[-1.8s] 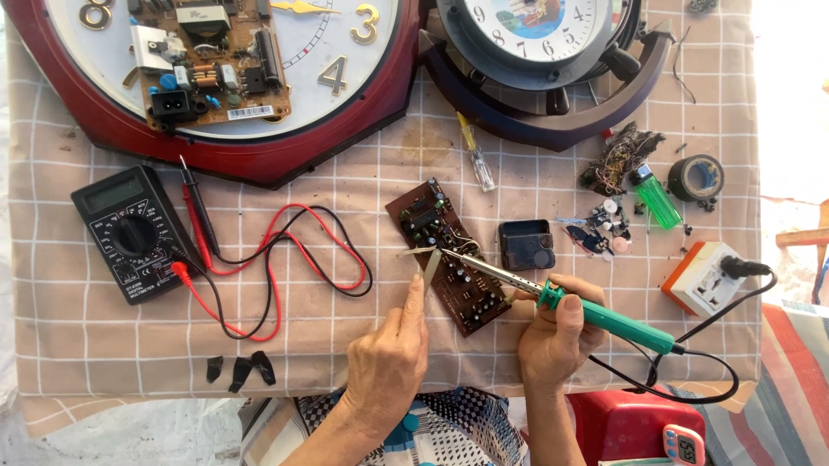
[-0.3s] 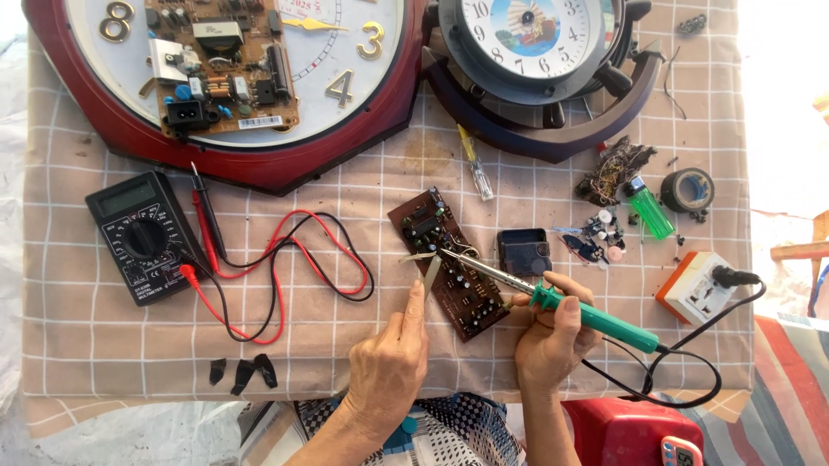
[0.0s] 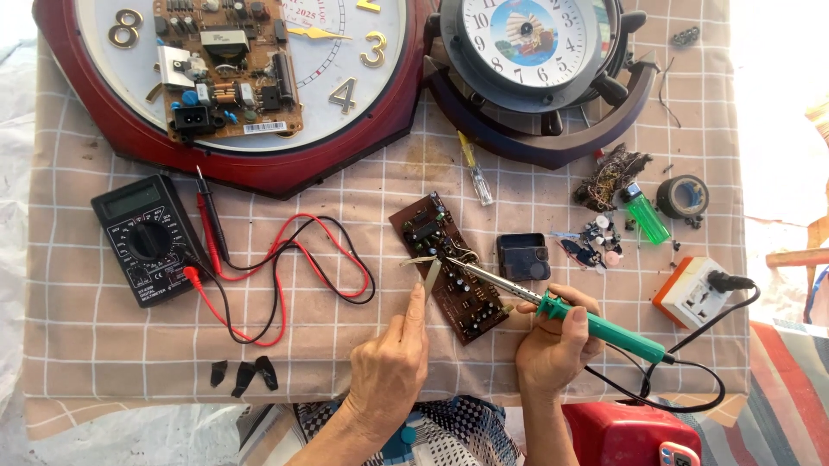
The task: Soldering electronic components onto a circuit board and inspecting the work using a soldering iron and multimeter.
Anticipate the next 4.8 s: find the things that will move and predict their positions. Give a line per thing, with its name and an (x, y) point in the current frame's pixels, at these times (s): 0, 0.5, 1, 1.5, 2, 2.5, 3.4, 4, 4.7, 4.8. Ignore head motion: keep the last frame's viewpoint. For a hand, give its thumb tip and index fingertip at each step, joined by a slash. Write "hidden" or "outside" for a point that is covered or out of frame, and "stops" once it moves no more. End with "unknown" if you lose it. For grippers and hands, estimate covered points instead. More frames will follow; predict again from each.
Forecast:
green soldering iron: (560, 309) (554, 310) (540, 311) (545, 321) (545, 316) (542, 321) (552, 318) (550, 314) (539, 325) (542, 325)
right hand: (577, 311)/(556, 295) (569, 308)/(549, 294) (549, 312)/(538, 299) (560, 323)/(545, 307) (558, 316)/(545, 302) (554, 322)/(542, 308) (566, 318)/(553, 306) (565, 313)/(547, 301) (547, 329)/(539, 312) (553, 328)/(543, 311)

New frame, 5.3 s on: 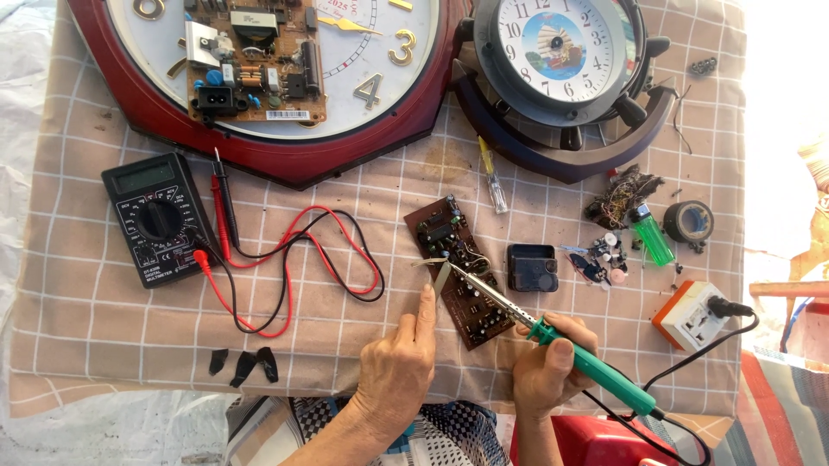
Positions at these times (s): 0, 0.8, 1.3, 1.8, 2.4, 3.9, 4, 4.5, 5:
green soldering iron: (551, 337) (535, 343) (539, 338) (544, 337) (541, 333) (619, 332) (633, 328) (625, 291) (611, 281)
translucent glue stick: (418, 326) (417, 325) (419, 326) (420, 325) (420, 324) (407, 326) (389, 318) (298, 276) (294, 288)
left hand: (404, 329)/(424, 286) (408, 323)/(423, 286) (409, 324)/(425, 286) (408, 327)/(427, 285) (408, 324)/(426, 286) (420, 351)/(424, 303) (398, 327)/(401, 285) (322, 251)/(334, 217) (347, 251)/(347, 209)
right hand: (562, 342)/(550, 323) (543, 354)/(534, 335) (547, 342)/(540, 325) (554, 341)/(545, 324) (552, 338)/(543, 321) (645, 342)/(631, 318) (664, 339)/(644, 314) (636, 303)/(619, 288) (463, 339)/(518, 289)

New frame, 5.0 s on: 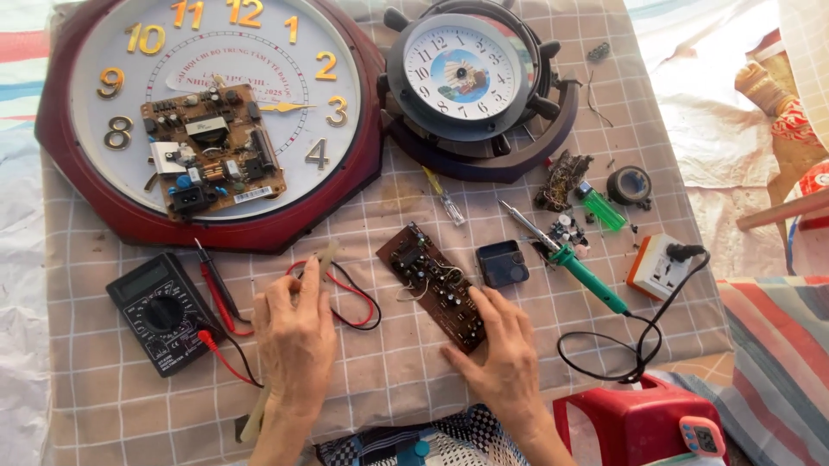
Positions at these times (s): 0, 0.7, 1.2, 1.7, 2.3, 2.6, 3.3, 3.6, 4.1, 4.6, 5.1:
long dark brown circuit board: (434, 286) (438, 255) (293, 164) stops
translucent glue stick: (288, 343) (319, 354) (332, 342) (328, 354) (326, 349) (323, 359) stops
black clock movement case: (501, 264) (501, 264) (501, 264) (501, 264) (498, 260) (503, 258) (505, 273) (498, 272) (447, 296) (431, 282) (425, 280)
smoky clear plastic cover: hidden hidden hidden hidden hidden hidden hidden hidden (451, 308) (435, 297) (421, 288)
checkered tablecloth: (358, 234) (358, 234) (358, 234) (358, 234) (358, 234) (358, 234) (374, 211) (371, 213) (354, 235) stops
left hand: (322, 296)/(310, 260) (353, 359)/(347, 332) (357, 361)/(357, 342) (361, 366)/(359, 342) (365, 367)/(365, 347) (429, 394)/(422, 353) (56, 424)/(63, 423) (43, 418)/(58, 433) (401, 307)/(437, 278) (407, 259)/(441, 268) (397, 258)/(427, 257)
right hand: (444, 346)/(478, 287) (441, 312)/(476, 253) (300, 213)/(320, 155) (320, 237)/(334, 172) (482, 283)/(520, 239) (491, 285)/(529, 242) (486, 305)/(521, 262) (483, 304)/(509, 260) (444, 338)/(461, 276) (412, 310)/(434, 253) (411, 317)/(421, 253)

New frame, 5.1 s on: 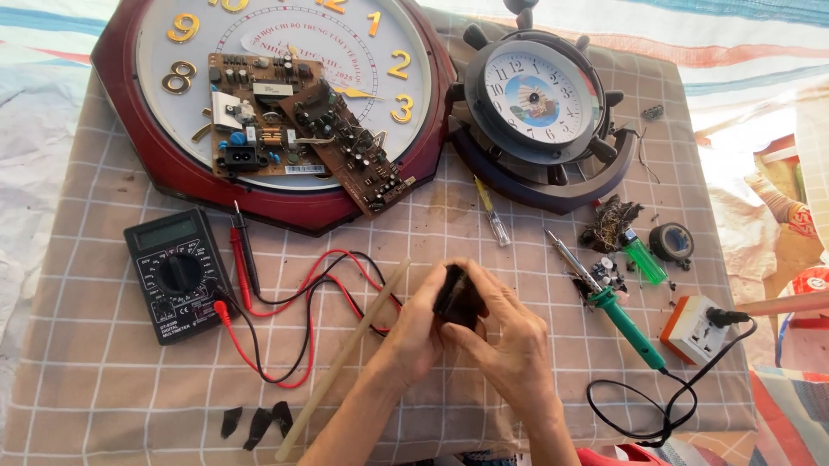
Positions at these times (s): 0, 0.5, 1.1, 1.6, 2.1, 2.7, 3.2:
black clock movement case: (456, 296) (453, 294) (464, 300) (467, 303) (460, 309) (465, 314) (452, 310)
smoky clear plastic cover: (465, 300) (459, 290) (473, 293) (476, 298) (495, 288) (528, 301) (518, 301)
left hand: (445, 264)/(476, 269) (425, 254)/(458, 276) (455, 267)/(456, 286) (455, 273)/(463, 291) (442, 273)/(482, 275) (455, 274)/(498, 287) (440, 265)/(476, 302)
right hand: (448, 330)/(474, 262) (471, 320)/(477, 289) (471, 320)/(472, 287) (481, 310)/(484, 284) (514, 315)/(512, 274) (555, 313)/(540, 282) (547, 310)/(534, 280)

